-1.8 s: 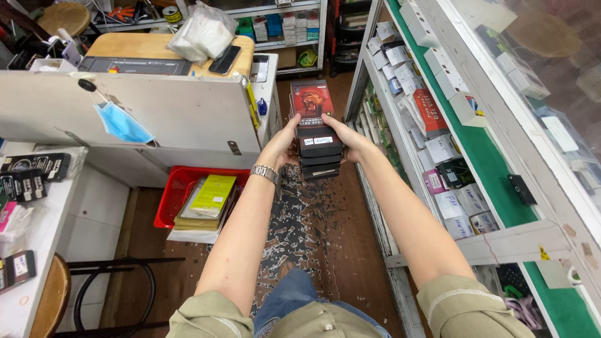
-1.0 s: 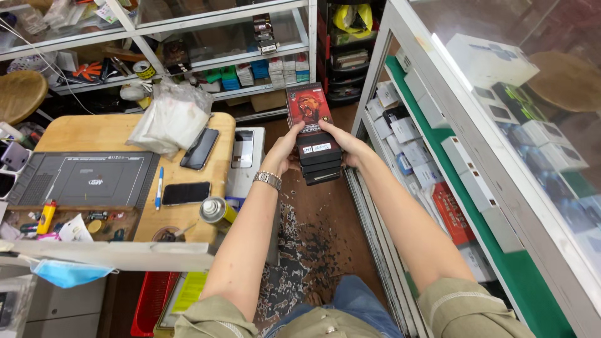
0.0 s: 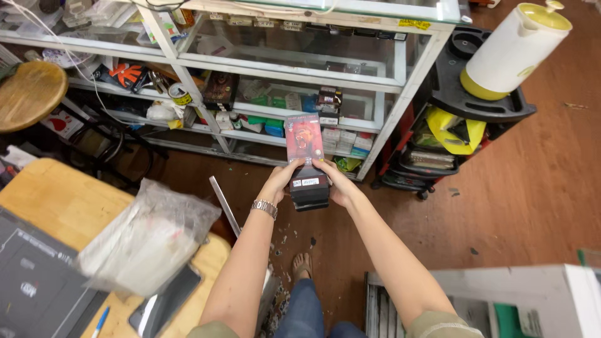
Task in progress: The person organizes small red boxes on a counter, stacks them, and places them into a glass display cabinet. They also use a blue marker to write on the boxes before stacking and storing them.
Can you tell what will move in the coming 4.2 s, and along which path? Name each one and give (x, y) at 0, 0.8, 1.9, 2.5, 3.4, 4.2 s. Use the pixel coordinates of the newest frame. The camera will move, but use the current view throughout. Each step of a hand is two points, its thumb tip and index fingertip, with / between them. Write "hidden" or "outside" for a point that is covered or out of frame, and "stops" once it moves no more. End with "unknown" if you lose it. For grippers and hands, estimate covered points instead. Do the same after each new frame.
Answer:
stack of red and black boxes: (306, 160) (298, 100) (283, 96) (301, 113) (300, 107) (308, 107)
red box with white handwritten label: hidden hidden (318, 122) (305, 80) (302, 89) (308, 93)
left hand: (302, 162)/(302, 175) (292, 103)/(289, 110) (278, 98)/(272, 103) (284, 101)/(290, 102) (288, 88)/(297, 93) (295, 94)/(296, 97)
right hand: (315, 164)/(318, 161) (305, 99)/(304, 103) (329, 114)/(326, 121) (315, 77)/(311, 81) (311, 99)/(312, 106) (303, 91)/(304, 90)

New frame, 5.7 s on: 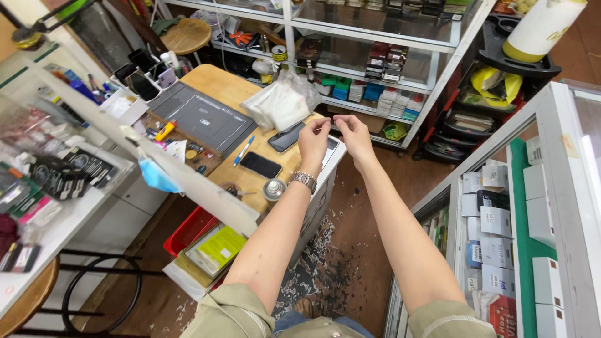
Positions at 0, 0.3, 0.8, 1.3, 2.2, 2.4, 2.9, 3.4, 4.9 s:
maroon cloth: (5, 232) (5, 232) (5, 232) (5, 232) outside outside (7, 225) outside outside
red lion box with large handwritten label: (19, 258) (19, 258) (19, 258) (19, 258) (19, 258) (19, 258) (44, 245) outside outside
left hand: (329, 122)/(329, 119) (285, 157)/(287, 152) (152, 230)/(146, 221) (8, 292)/(12, 281) outside outside (35, 247)/(42, 255) outside outside
right hand: (339, 120)/(335, 118) (298, 158)/(292, 154) (177, 221)/(173, 220) (31, 275)/(31, 275) outside (5, 233)/outside (18, 238)/(22, 224) outside outside

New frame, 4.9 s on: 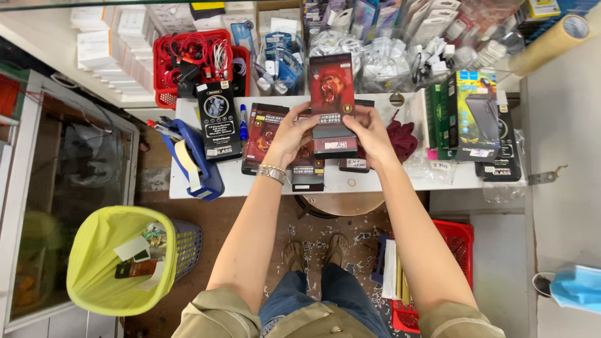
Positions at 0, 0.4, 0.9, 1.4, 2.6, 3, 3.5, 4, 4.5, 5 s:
maroon cloth: (401, 140) (401, 140) (401, 140) (401, 140) (406, 102) (397, 109) (399, 130) stops
red lion box with small white sticker: (332, 101) (361, 76) (373, 97) (373, 88) (316, 143) (311, 143) (329, 121) (312, 111) (318, 123) (314, 129)
blue marker: (243, 122) (243, 122) (243, 122) (243, 122) (243, 122) (243, 122) (243, 122) (243, 122) (243, 122) (278, 113)
blue marker cap: (243, 132) (243, 132) (243, 132) (243, 132) (243, 132) (243, 132) (243, 132) (243, 132) (261, 129) (282, 124)
left hand: (315, 121)/(310, 106) (337, 102)/(335, 83) (346, 88)/(350, 104) (351, 87)/(351, 97) (310, 141)/(297, 140) (321, 160)/(290, 148) (327, 124)/(330, 128) (275, 120)/(277, 127) (245, 135)/(247, 126) (237, 97)/(236, 85)
right hand: (347, 120)/(352, 110) (378, 102)/(388, 82) (392, 69)/(384, 101) (400, 67)/(386, 77) (405, 92)/(423, 82) (396, 125)/(413, 104) (346, 124)/(343, 125) (324, 109)/(321, 111) (330, 119)/(328, 124) (317, 127)/(330, 115)

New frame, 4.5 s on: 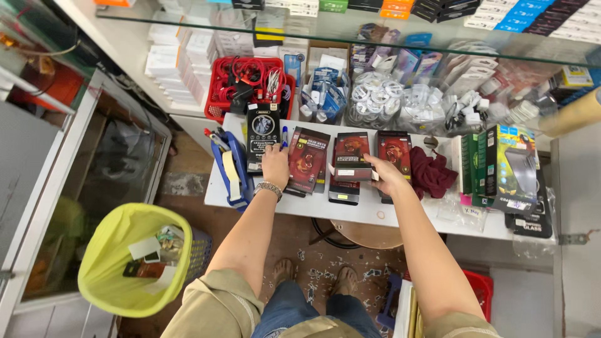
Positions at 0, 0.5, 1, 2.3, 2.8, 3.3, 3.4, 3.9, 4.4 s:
red lion box with small white sticker: (352, 157) (348, 162) (340, 170) (355, 156) (369, 139) (366, 129) stops
blue marker: (285, 137) (322, 137) (373, 138) (389, 171) (412, 163) (404, 162) stops
blue marker cap: (299, 150) (322, 150) (352, 151) (328, 158) (337, 142) stops
left hand: (283, 158)/(286, 149) (287, 123)/(289, 113) (355, 156)/(347, 159) (348, 161)/(349, 161) (360, 144)/(357, 145) (361, 142)/(351, 141) stops
right hand: (365, 154)/(361, 158) (352, 160)/(365, 150) (364, 131)/(359, 145) (385, 163)/(389, 154) (390, 156)/(391, 153) (381, 156)/(385, 154) stops

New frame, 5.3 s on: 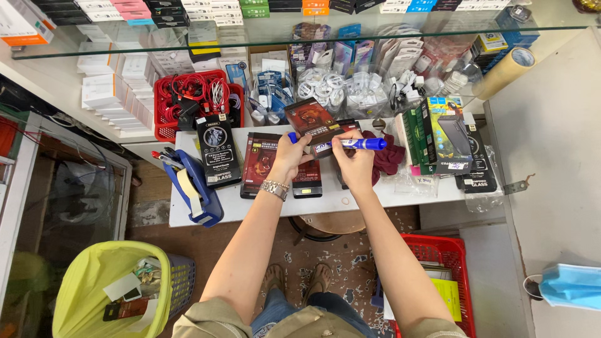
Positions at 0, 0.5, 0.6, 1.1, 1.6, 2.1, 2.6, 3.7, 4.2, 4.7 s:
red lion box with small white sticker: (314, 125) (316, 125) (316, 124) (316, 126) (316, 122) (319, 115) stops
blue marker: (358, 144) (353, 149) (351, 150) (353, 149) (370, 145) (377, 147) (374, 148) (356, 152) stops
right hand: (334, 141)/(337, 142) (329, 146)/(331, 146) (328, 147)/(330, 147) (328, 145)/(331, 143) (342, 139)/(344, 141) (349, 141)/(351, 143) (346, 141)/(352, 141) (329, 146)/(336, 147) stops

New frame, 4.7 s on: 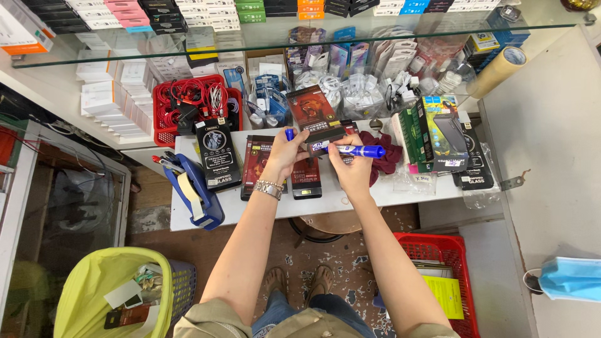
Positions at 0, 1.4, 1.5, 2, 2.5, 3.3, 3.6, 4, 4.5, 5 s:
red lion box with small white sticker: (315, 117) (316, 116) (316, 116) (316, 118) (316, 117) (317, 121) (317, 131) (316, 131) (308, 158) (309, 164)
blue marker: (357, 150) (363, 147) (365, 147) (366, 147) (364, 147) (386, 145) (366, 142) (357, 142) (345, 151) (333, 134)
blue marker cap: (289, 134) (291, 133) (291, 133) (291, 133) (292, 133) (291, 137) (291, 147) (291, 153) (290, 167) (305, 151)
left hand: (306, 131)/(298, 134) (308, 129)/(300, 133) (308, 130)/(300, 132) (308, 129)/(300, 132) (309, 129)/(300, 132) (308, 135)/(300, 137) (308, 146)/(300, 147) (305, 154)/(302, 152) (301, 171)/(293, 169) (315, 157)/(311, 145)
right hand: (329, 145)/(336, 146) (336, 142)/(342, 144) (337, 141)/(344, 143) (338, 141)/(344, 143) (338, 141)/(345, 143) (364, 133)/(366, 132) (352, 137)/(354, 128) (340, 140)/(343, 128) (332, 146)/(332, 145) (319, 132)/(322, 138)

